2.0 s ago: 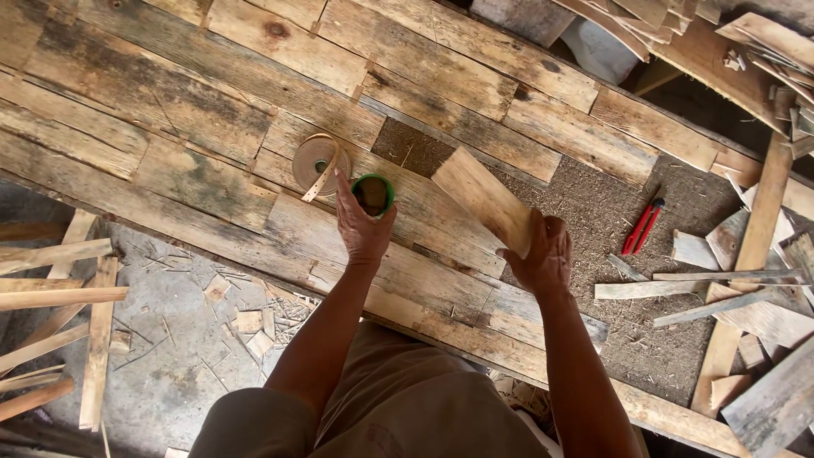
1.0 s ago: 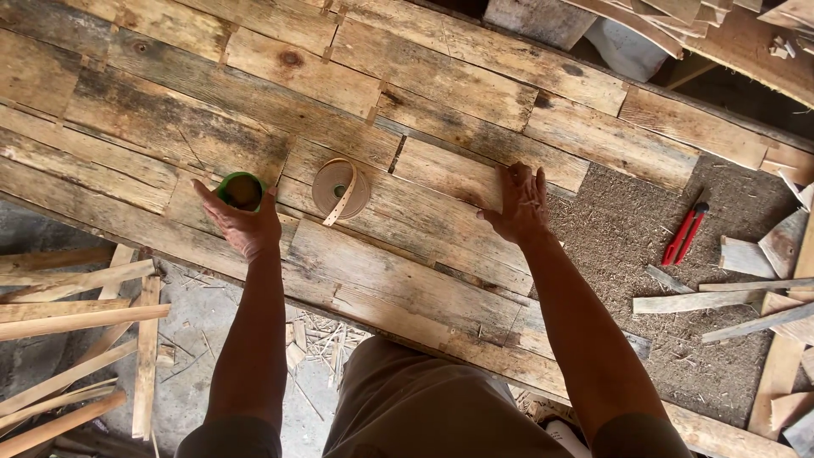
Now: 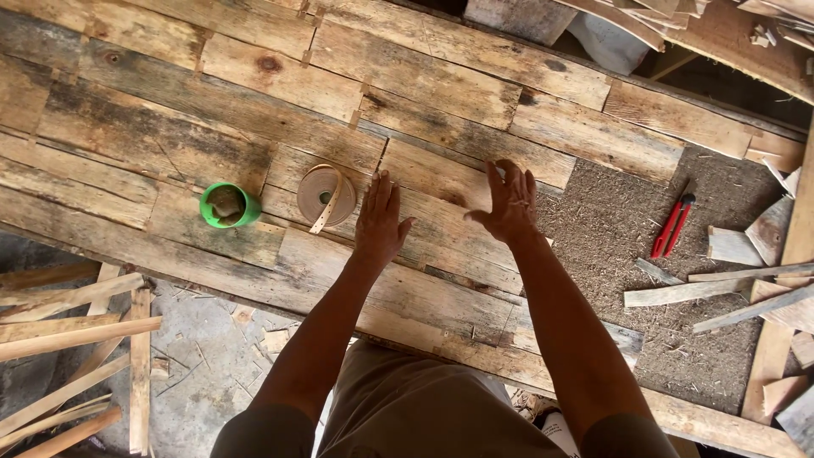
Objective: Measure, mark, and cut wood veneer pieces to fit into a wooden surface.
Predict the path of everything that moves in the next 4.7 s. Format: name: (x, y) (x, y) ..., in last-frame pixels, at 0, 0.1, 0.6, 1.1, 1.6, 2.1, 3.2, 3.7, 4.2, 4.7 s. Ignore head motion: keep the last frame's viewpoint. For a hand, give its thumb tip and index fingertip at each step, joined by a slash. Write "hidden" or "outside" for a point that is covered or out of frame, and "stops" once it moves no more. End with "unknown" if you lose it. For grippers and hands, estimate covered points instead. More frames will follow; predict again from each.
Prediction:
light rectangular veneer piece with a knot: (444, 176) (445, 175) (452, 177) (451, 178) (462, 179) (478, 205) (453, 178) stops
left hand: (416, 216)/(396, 183) (418, 212)/(391, 177) (418, 209)/(388, 174) stops
right hand: (463, 220)/(489, 159) (490, 195)/(509, 164) (528, 202)/(527, 196) (515, 202)/(523, 196) (532, 198)/(535, 196) (545, 223)/(563, 201) (517, 196)/(524, 191) (515, 195)/(525, 190) (512, 205)/(524, 199) (502, 211)/(520, 196)

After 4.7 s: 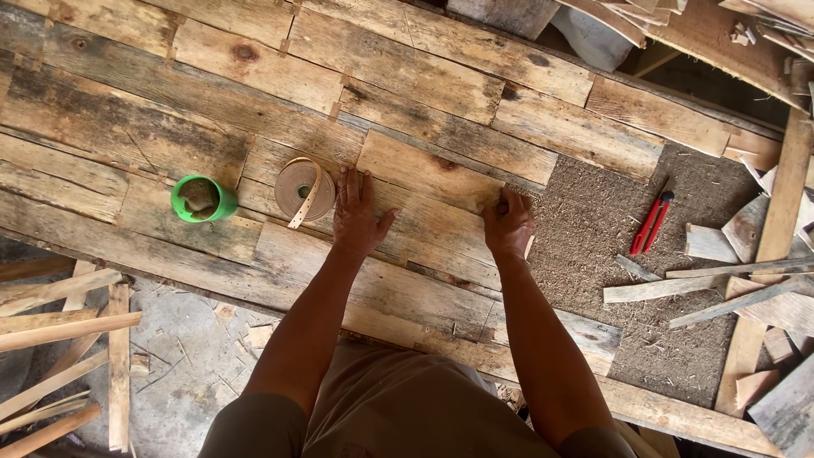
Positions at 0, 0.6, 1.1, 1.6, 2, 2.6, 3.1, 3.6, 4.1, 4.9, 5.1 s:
red utility knife: (651, 223) (651, 223) (651, 223) (651, 223) (651, 223) (654, 219) (644, 223) (532, 167) (398, 141) stops
left hand: (399, 207)/(363, 169) (396, 205)/(362, 169) (399, 191)/(368, 169) (418, 182)/(377, 150) (438, 186)/(377, 148) stops
right hand: (482, 208)/(500, 193) (477, 207)/(501, 192) (477, 208)/(501, 192) (476, 209)/(500, 193) (476, 210)/(499, 194) (639, 220)/(682, 212) (638, 218)/(653, 226) (538, 169)/(521, 159) (411, 147)/(410, 144) stops

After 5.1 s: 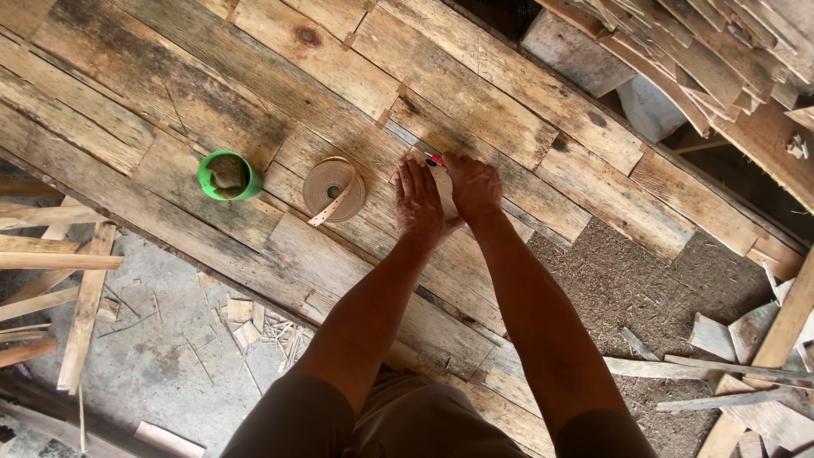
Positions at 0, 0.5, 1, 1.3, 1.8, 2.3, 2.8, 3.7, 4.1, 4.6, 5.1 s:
light rectangular veneer piece with a knot: (462, 198) (462, 199) (471, 202) (479, 203) (548, 203) (651, 282) (585, 308) (577, 294) (577, 293) (574, 292) (579, 297)
red utility knife: (441, 162) (438, 160) (452, 160) (471, 173) (638, 218) (799, 321) (642, 288) (635, 287) (632, 292) (621, 303) (605, 331)
left hand: (466, 220)/(418, 161) (469, 220)/(420, 161) (455, 213)/(415, 166) (456, 212)/(397, 188) (532, 214)/(527, 202) (646, 263)/(643, 247) (575, 325)/(591, 288) (544, 343)/(573, 298) (543, 348)/(573, 297) stops
right hand: (453, 168)/(451, 162) (453, 178)/(449, 157) (466, 175)/(460, 161) (476, 186)/(475, 173) (610, 219)/(627, 182) (745, 302)/(782, 279) (620, 294)/(627, 272) (612, 299)/(617, 272) (609, 302)/(615, 276) (600, 315)/(607, 288) (584, 347)/(593, 316)

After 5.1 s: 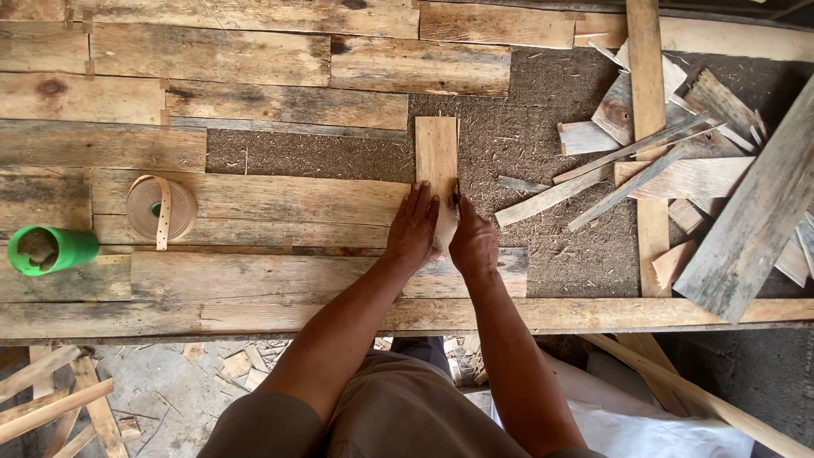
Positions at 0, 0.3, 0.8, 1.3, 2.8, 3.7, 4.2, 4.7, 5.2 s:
light rectangular veneer piece with a knot: (438, 187) (436, 193) (435, 190) (435, 187) (435, 187) (435, 192) (435, 200) (438, 197) (447, 203)
red utility knife: (459, 204) (476, 215) (483, 159) (459, 148) (457, 176) (466, 233) (509, 204) (557, 208) (562, 227)
left hand: (439, 255)/(433, 194) (437, 254)/(433, 194) (438, 254)/(432, 194) (423, 229)/(434, 190) (437, 249)/(433, 192) (437, 260)/(434, 197) (438, 264)/(432, 203) (401, 218)/(407, 188) (373, 278)/(370, 255)
right hand: (472, 228)/(465, 195) (480, 226)/(472, 199) (487, 181)/(483, 146) (465, 165)/(467, 139) (468, 199)/(462, 168) (475, 251)/(469, 223) (502, 233)/(498, 191) (525, 233)/(549, 201) (425, 270)/(468, 223)

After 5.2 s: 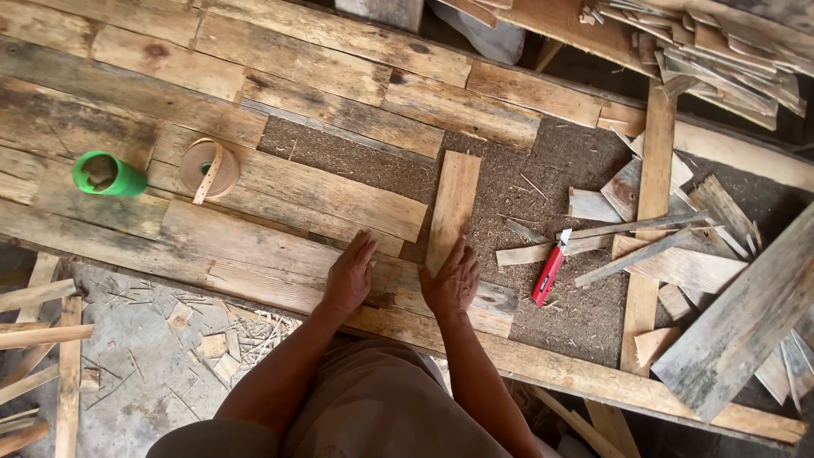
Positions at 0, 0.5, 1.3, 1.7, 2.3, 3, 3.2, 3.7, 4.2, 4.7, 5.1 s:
light rectangular veneer piece with a knot: (453, 214) (421, 207) (405, 196) (401, 182) (369, 169) (319, 146) (323, 147) (324, 147) (324, 146) (332, 150) (335, 151)
small thin wood splinter: (291, 150) (291, 150) (282, 136) (277, 128) hidden hidden hidden hidden hidden hidden hidden
left hand: (371, 260)/(374, 237) (361, 226)/(358, 210) (296, 155)/(285, 146) (280, 134)/(279, 136) (261, 156)/(264, 158) (274, 195)/(262, 171) (288, 177)/(262, 144) (288, 177)/(267, 146) (290, 172)/(271, 142) stops
right hand: (418, 267)/(467, 234) (420, 273)/(460, 231) (392, 260)/(425, 222) (388, 247)/(420, 210) (384, 229)/(403, 179) (363, 179)/(356, 125) (365, 180)/(358, 127) (366, 180)/(360, 129) (368, 182)/(365, 134) (394, 173)/(402, 166) (394, 174)/(402, 170)

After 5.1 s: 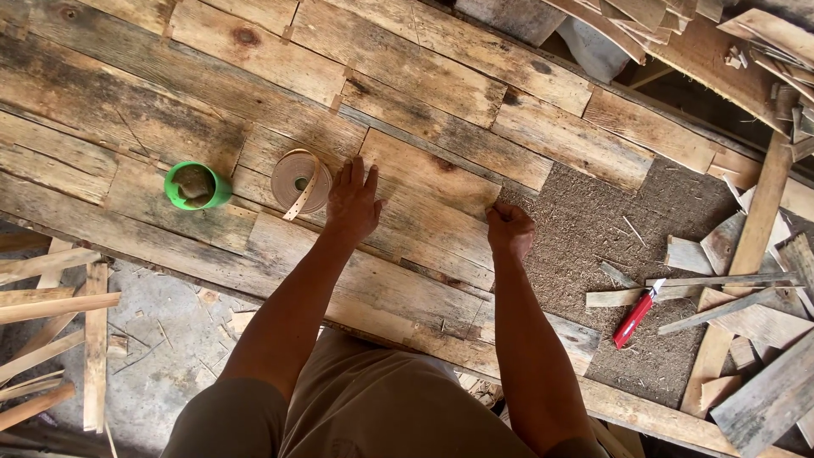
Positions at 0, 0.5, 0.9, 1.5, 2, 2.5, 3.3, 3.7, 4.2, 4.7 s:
left hand: (385, 200)/(372, 164) (383, 204)/(371, 164) (382, 201)/(370, 166) (381, 203)/(370, 166) (380, 204)/(370, 164) (386, 201)/(382, 165) (392, 201)/(388, 166) (405, 206)/(385, 164) (403, 208)/(395, 169) (410, 214)/(400, 165)
right hand: (490, 209)/(497, 206) (488, 209)/(495, 208) (488, 209)/(494, 209) (491, 210)/(496, 207) (490, 210)/(494, 206) (483, 206)/(492, 202) (487, 208)/(495, 203) (480, 204)/(489, 201) (496, 228)/(503, 221) (478, 341)/(485, 333)

